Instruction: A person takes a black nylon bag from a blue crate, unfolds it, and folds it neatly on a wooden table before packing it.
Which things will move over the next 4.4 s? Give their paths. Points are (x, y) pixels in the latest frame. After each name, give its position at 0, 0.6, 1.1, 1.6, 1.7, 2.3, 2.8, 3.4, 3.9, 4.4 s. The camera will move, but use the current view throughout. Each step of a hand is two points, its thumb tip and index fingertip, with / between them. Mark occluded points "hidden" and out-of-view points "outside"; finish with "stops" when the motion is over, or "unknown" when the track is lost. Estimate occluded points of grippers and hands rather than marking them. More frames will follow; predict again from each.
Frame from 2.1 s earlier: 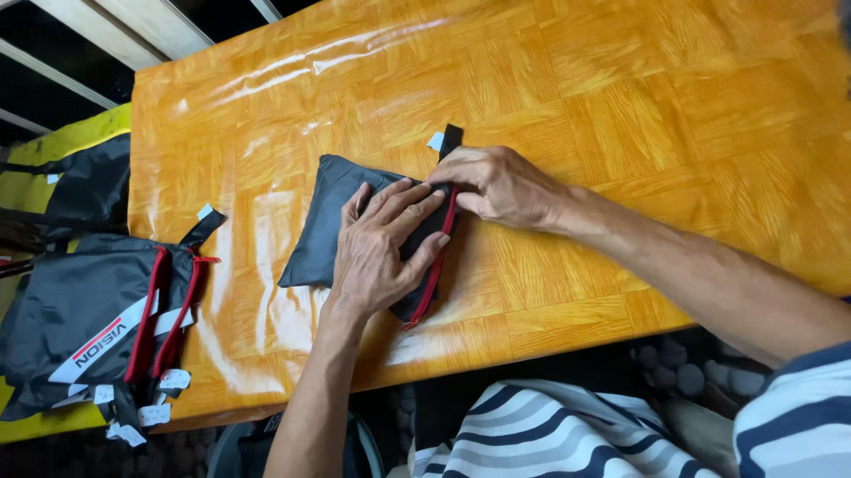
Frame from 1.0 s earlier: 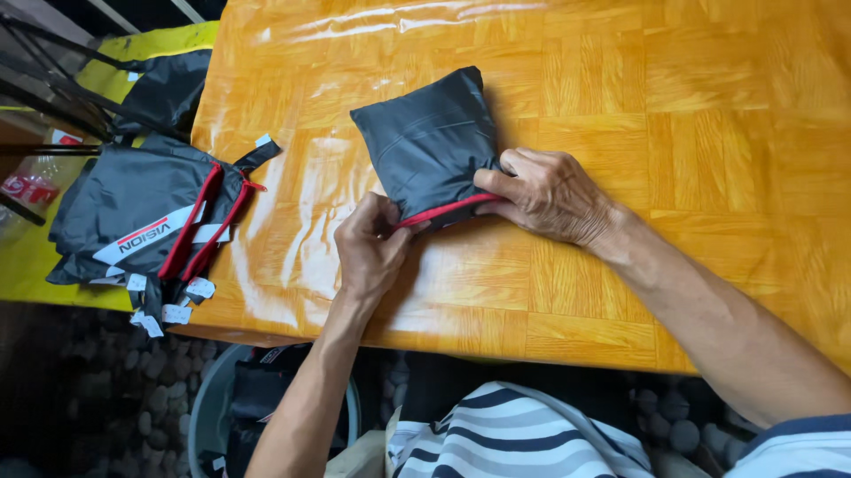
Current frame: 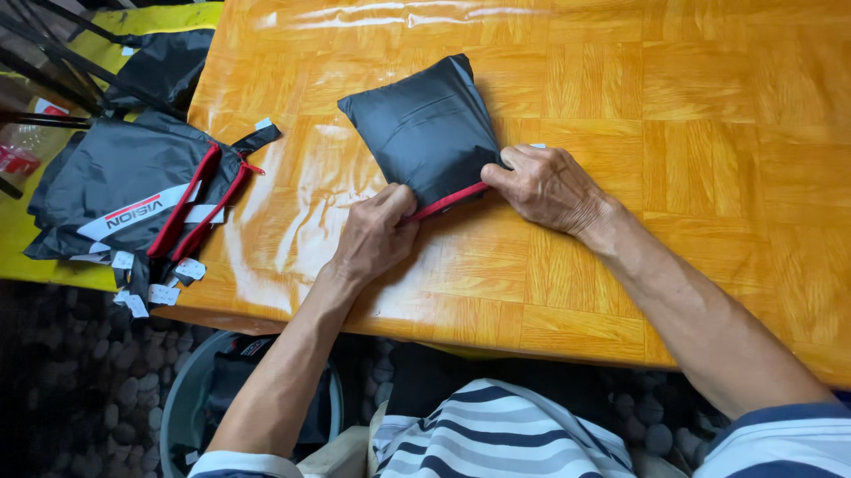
stuffed black nylon pouch with red zipper: (423, 138) (416, 129) (417, 134) (416, 132) (417, 137) (415, 143) (412, 149) (406, 154) stops
left hand: (416, 220)/(408, 224) (422, 213)/(460, 198) (428, 223)/(449, 222) (429, 220)/(443, 217) (426, 221)/(442, 217) (404, 215)/(407, 181) (407, 222)/(390, 213) (412, 224)/(404, 220) (420, 233)/(414, 230) (415, 229)/(411, 227)
right hand: (496, 182)/(503, 190) (458, 201)/(487, 179) (463, 215)/(438, 140) (454, 208)/(438, 152) (457, 230)/(438, 157) (450, 198)/(451, 158) (453, 198)/(447, 155) (425, 234)/(416, 202) (417, 227)/(423, 207) (404, 268)/(431, 255)

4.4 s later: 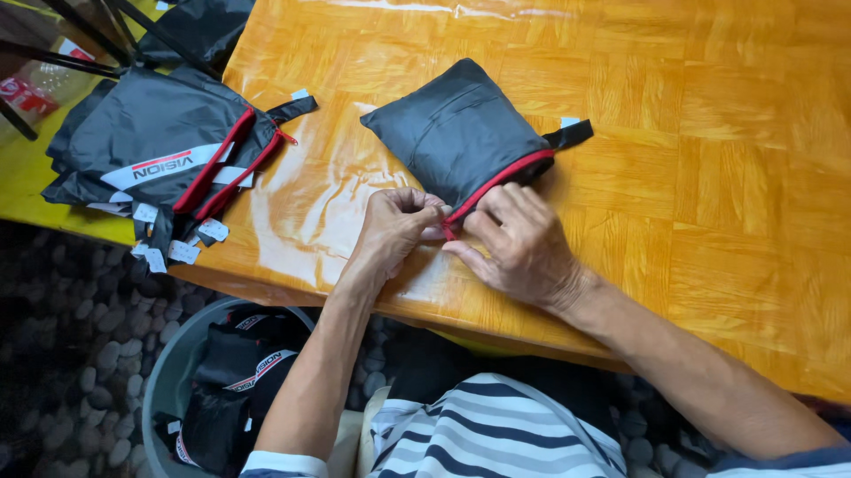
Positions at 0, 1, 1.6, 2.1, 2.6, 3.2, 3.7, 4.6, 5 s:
stuffed black nylon pouch with red zipper: (459, 142) (451, 146) (444, 151) (472, 162) (514, 159) (498, 161) (497, 183) (480, 191) (472, 190)
left hand: (452, 216)/(447, 213) (453, 228)/(448, 220) (462, 249)/(480, 172) (471, 220)/(466, 150) (473, 122)/(492, 85) (445, 111)/(465, 119) (446, 125)/(462, 131) (429, 122)/(456, 120) (420, 122)/(450, 116)
right hand: (449, 250)/(476, 240) (475, 236)/(485, 248) (507, 212)/(502, 170) (500, 160)/(494, 143) (488, 155)/(488, 115) (471, 136)/(470, 141) (452, 115)/(431, 108) (446, 110)/(454, 122) (457, 211)/(450, 135)

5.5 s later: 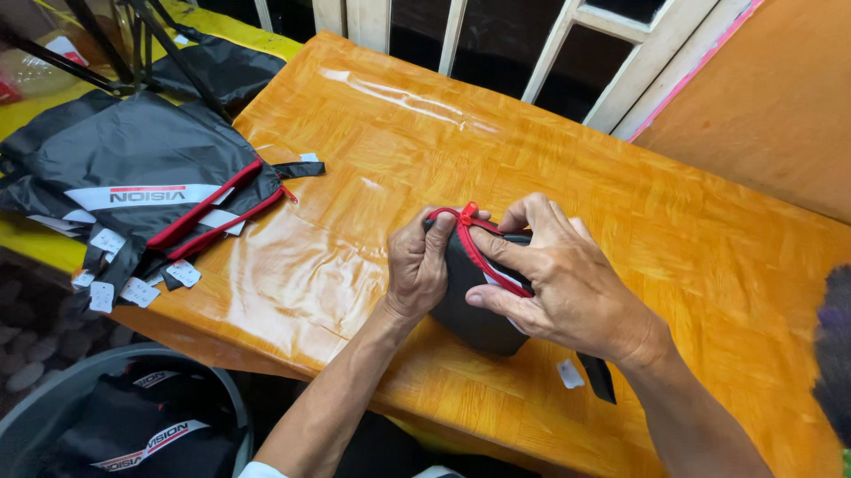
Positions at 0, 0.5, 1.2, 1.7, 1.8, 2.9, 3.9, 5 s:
left hand: (449, 221)/(471, 223) (442, 221)/(464, 211) (475, 249)/(459, 224) (473, 252)/(458, 226) (472, 249)/(456, 226) (476, 251)/(455, 229) (475, 254)/(453, 238) (478, 255)/(460, 241)
right hand: (474, 309)/(470, 250) (472, 290)/(473, 242) (483, 259)/(495, 247) (486, 259)/(472, 237) (480, 272)/(483, 232) (494, 266)/(494, 254) (526, 270)/(523, 276) (502, 263)/(511, 282)

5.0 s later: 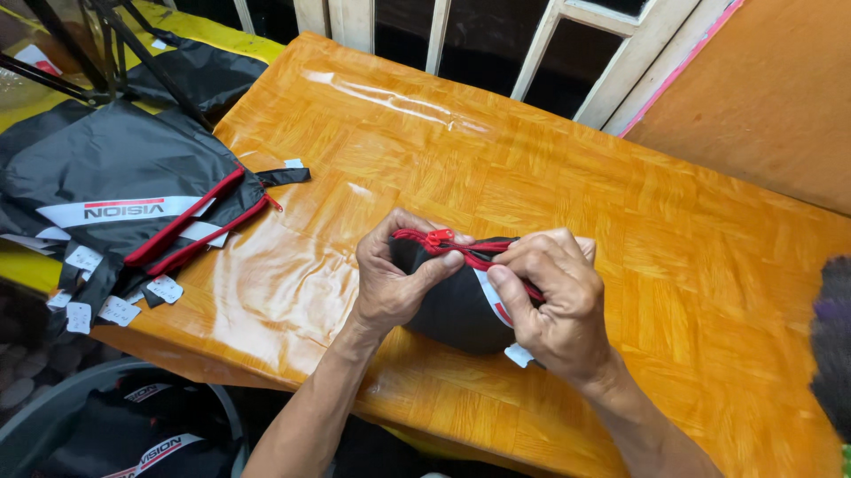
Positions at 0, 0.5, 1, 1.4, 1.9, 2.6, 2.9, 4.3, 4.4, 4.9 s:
stuffed black nylon pouch with red zipper: (465, 291) (465, 299) (462, 299) (460, 306) (462, 306) (467, 293) (466, 291) (489, 295) (494, 294) (522, 300)
left hand: (468, 264)/(449, 250) (462, 270)/(440, 248) (456, 260)/(439, 240) (434, 237)/(439, 244) (427, 231)/(435, 240) (415, 237)/(427, 245) (452, 275)/(425, 246) (480, 317)/(471, 242) (481, 309)/(489, 241) (531, 362)/(515, 300)
right hand: (493, 273)/(502, 292) (481, 245)/(467, 240) (444, 235)/(446, 244) (444, 249)/(454, 253) (477, 250)/(478, 258) (460, 309)/(465, 281) (461, 309)/(468, 258) (470, 311)/(455, 292) (479, 299)/(463, 270) (534, 349)/(567, 306)

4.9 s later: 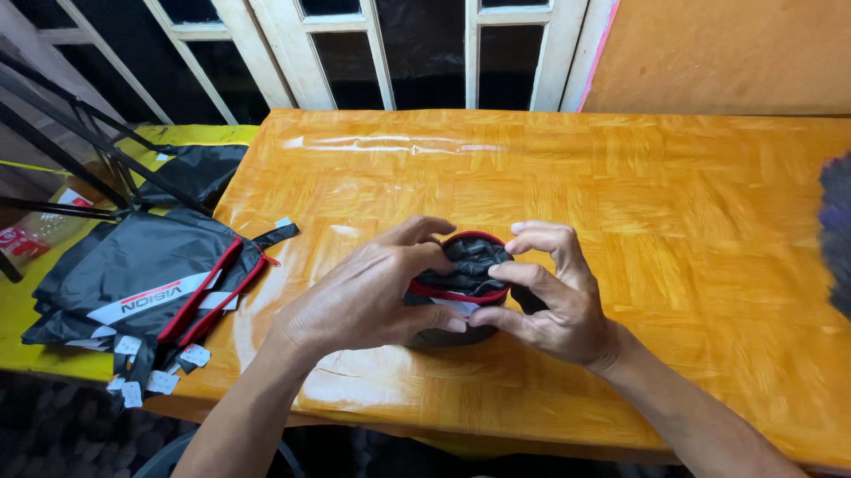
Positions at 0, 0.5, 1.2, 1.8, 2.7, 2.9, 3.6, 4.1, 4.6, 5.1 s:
stuffed black nylon pouch with red zipper: (455, 287) (459, 285) (448, 288) (450, 290) (444, 293) (442, 292) (443, 291) (447, 299) (442, 300) (430, 302)
left hand: (467, 337)/(452, 288) (469, 304)/(466, 299) (465, 306)/(473, 307) (473, 304)/(485, 304) (484, 316)/(480, 302) (469, 306)/(475, 303) (467, 297)/(470, 295) (467, 302)/(462, 290) (467, 298)/(457, 225) (437, 301)/(432, 271)
right hand: (478, 327)/(495, 282) (487, 311)/(486, 288) (509, 328)/(509, 285) (507, 299)/(508, 289) (503, 307)/(509, 300) (494, 319)/(496, 292) (485, 293)/(499, 290) (479, 274)/(489, 281) (481, 278)/(468, 266) (485, 276)/(479, 281)

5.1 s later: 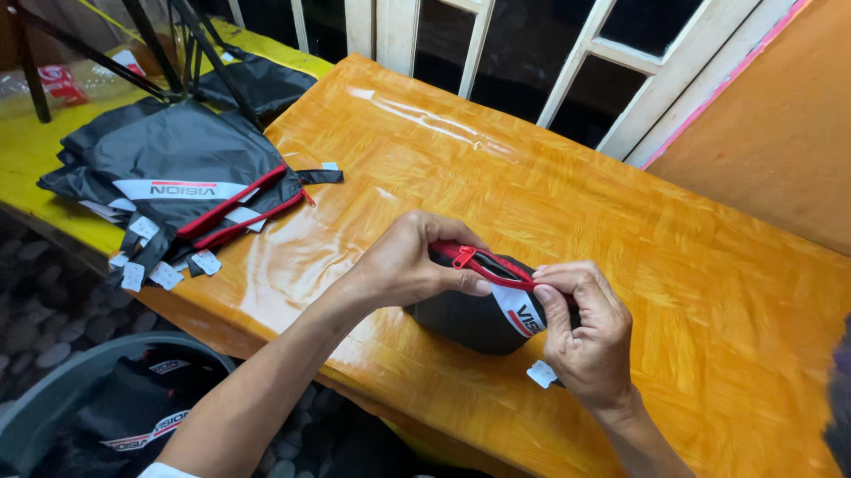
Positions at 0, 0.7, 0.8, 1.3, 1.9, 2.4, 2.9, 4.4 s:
left hand: (491, 298)/(490, 266) (492, 280)/(492, 262) (494, 277)/(496, 260) (495, 278)/(483, 223) (499, 276)/(483, 221) (496, 282)/(480, 222) (485, 262)/(478, 230) (502, 298)/(511, 267)
right hand: (548, 290)/(539, 293) (522, 293)/(485, 274) (533, 293)/(494, 269) (463, 277)/(455, 274) (465, 257)/(475, 260) (480, 260)/(485, 259) (496, 254)/(496, 256) (515, 297)/(524, 280)

